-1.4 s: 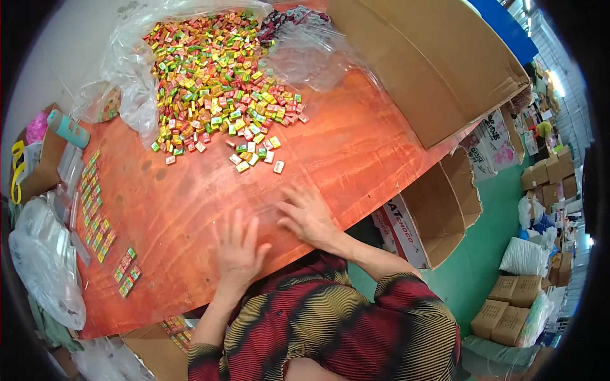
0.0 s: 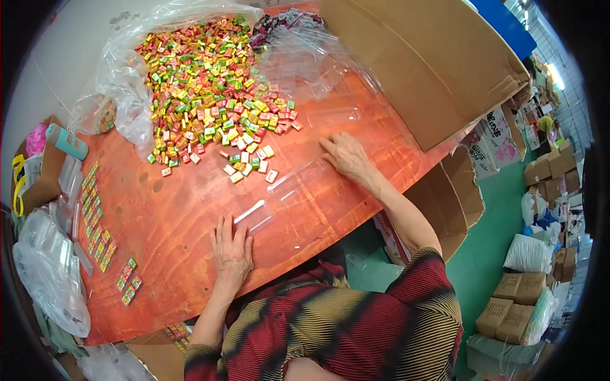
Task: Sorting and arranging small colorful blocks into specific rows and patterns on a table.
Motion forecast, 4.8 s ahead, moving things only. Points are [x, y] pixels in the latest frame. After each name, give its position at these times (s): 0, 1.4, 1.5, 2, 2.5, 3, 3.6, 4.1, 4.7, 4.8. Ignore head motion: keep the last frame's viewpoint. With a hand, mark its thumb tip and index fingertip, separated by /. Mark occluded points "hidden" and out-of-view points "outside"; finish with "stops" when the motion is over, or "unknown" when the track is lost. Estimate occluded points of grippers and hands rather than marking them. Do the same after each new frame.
clear plastic tray: [242, 221] [214, 244] stops
clear plastic tray: [298, 178] [281, 215] stops
clear plastic tray: [335, 116] [335, 116] [335, 116] [335, 117] [333, 139] stops
left hand: [250, 239]/[245, 226] [236, 251]/[236, 237] [236, 248]/[235, 233] [199, 163]/[187, 144] [221, 182]/[217, 164] [221, 227]/[214, 211] [220, 200]/[213, 191] [222, 198]/[218, 180] [238, 197]/[233, 182] [236, 197]/[231, 183]
right hand: [327, 158]/[326, 143] [313, 186]/[308, 166] [329, 168]/[331, 147] [322, 117]/[326, 99] [260, 176]/[248, 156] [242, 195]/[232, 185] [229, 197]/[221, 191] [232, 189]/[219, 181] [243, 178]/[244, 170] [240, 182]/[241, 176]

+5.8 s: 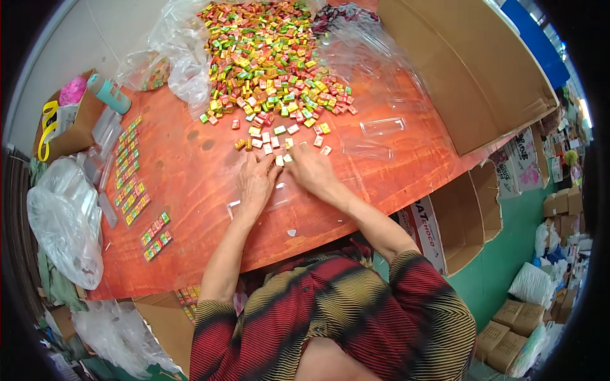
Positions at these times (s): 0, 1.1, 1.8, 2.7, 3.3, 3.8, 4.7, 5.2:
row of colorful blocks: hidden hidden [287, 160] [287, 168] [286, 170] [287, 167] [274, 168] [261, 204]
left hand: [281, 170]/[277, 157] [283, 170]/[278, 156] [284, 170]/[278, 158] [283, 178]/[280, 161] [285, 179]/[284, 164] [272, 182]/[263, 150] [271, 177]/[269, 162] [264, 222]/[247, 202]
right hand: [293, 160]/[298, 152] [324, 147]/[325, 133] [310, 159]/[311, 144] [302, 175]/[296, 158] [298, 177]/[293, 160] [313, 167]/[304, 152] [290, 175]/[282, 160] [287, 219]/[276, 195]

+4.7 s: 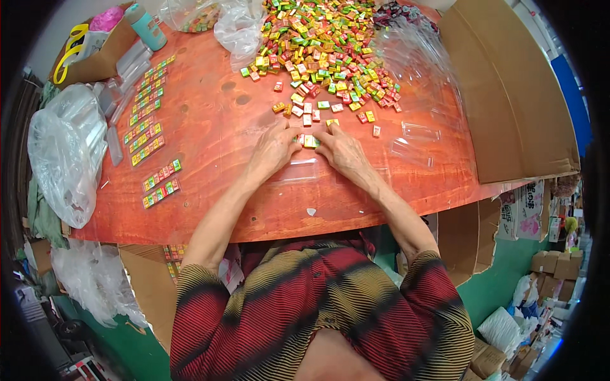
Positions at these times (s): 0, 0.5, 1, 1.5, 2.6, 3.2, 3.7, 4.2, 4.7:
clear plastic tray: [288, 171] [280, 175] [269, 182] [226, 177] [222, 181] stops
clear plastic tray: [360, 175] [360, 175] [360, 180] [318, 181] stops
row of colorful blocks: [307, 141] [282, 174] [268, 181] [225, 177] [221, 180] stops
left hand: [300, 149]/[302, 134] [280, 193]/[269, 168] [298, 198]/[291, 165] [251, 168]/[246, 143] [289, 141]/[290, 127] [284, 146]/[278, 135] [269, 141]/[260, 133] [286, 145]/[282, 124] [296, 140]/[295, 126]
right hand: [320, 152]/[316, 135] [304, 196]/[301, 169] [324, 198]/[321, 170] [309, 158]/[310, 135] [314, 130]/[310, 124] [305, 118]/[304, 113] [276, 130]/[273, 122] [326, 135]/[328, 112] [327, 103]/[327, 98]

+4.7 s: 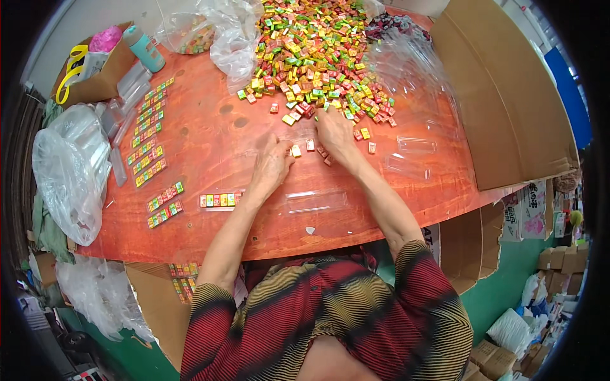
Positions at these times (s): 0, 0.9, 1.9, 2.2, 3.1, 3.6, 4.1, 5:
left hand: [293, 159]/[292, 146] [290, 160]/[283, 138] [305, 156]/[305, 140] [305, 160]/[306, 144] [304, 159]/[305, 148] [301, 161]/[303, 148] [303, 161]/[305, 149] [295, 168]/[299, 148]
right hand: [322, 122]/[322, 116] [321, 142]/[316, 134] [326, 144]/[322, 137] [328, 153]/[327, 147] [321, 135]/[325, 133] [315, 162]/[316, 146] [324, 167]/[322, 152] [346, 165]/[346, 153]

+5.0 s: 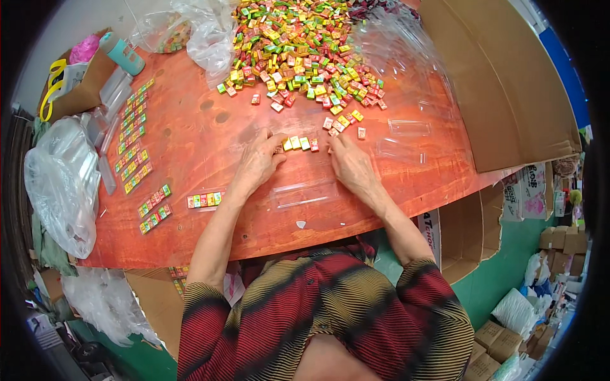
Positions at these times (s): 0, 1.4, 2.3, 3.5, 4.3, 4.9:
clear plastic tray: [211, 201] [211, 201] [209, 198] [139, 233] stops
clear plastic tray: [304, 195] [303, 193] [241, 214] [156, 239] [148, 241] [148, 241]
clear plastic tray: [401, 150] [401, 150] [401, 150] [401, 150] [340, 187] [305, 204]
row of colorful blocks: [210, 200] [210, 200] [210, 198] [139, 233] stops
row of colorful blocks: [297, 144] [302, 194] [239, 215] [156, 238] [147, 240] [147, 240]
left hand: [283, 159]/[286, 138] [306, 219]/[292, 193] [272, 215]/[246, 184] [163, 240]/[144, 221] [353, 200]/[355, 166] [321, 216]/[320, 186]
right hand: [336, 153]/[335, 140] [324, 227]/[327, 192] [275, 195]/[258, 180] [172, 208]/[158, 201] [399, 134]/[403, 119] [383, 161]/[384, 153]

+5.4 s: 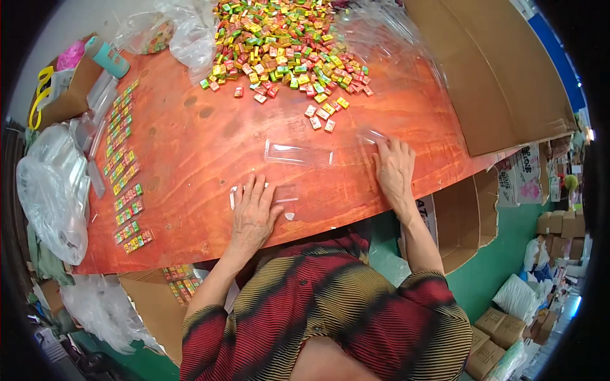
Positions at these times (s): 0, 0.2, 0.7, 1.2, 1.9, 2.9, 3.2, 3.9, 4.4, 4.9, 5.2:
clear plastic tray: [264, 196] [258, 188] [260, 182] stops
left hand: [282, 207]/[275, 187] [275, 197]/[266, 183] [279, 157]/[268, 137] [273, 82]/[267, 61] [260, 148]/[253, 128] [255, 152]/[251, 141] [260, 152]/[256, 140] [260, 145]/[255, 130] [258, 139]/[258, 127] [251, 141]/[248, 125] [260, 144]/[255, 126]
right hand: [372, 156]/[372, 146] [325, 165]/[320, 149] [351, 133]/[343, 108] [288, 72]/[282, 53] [304, 121]/[294, 106] [285, 113]/[279, 109] [263, 93]/[266, 93] [282, 142]/[288, 132] [281, 118]/[282, 113] [262, 133]/[266, 123] [287, 126]/[290, 112]

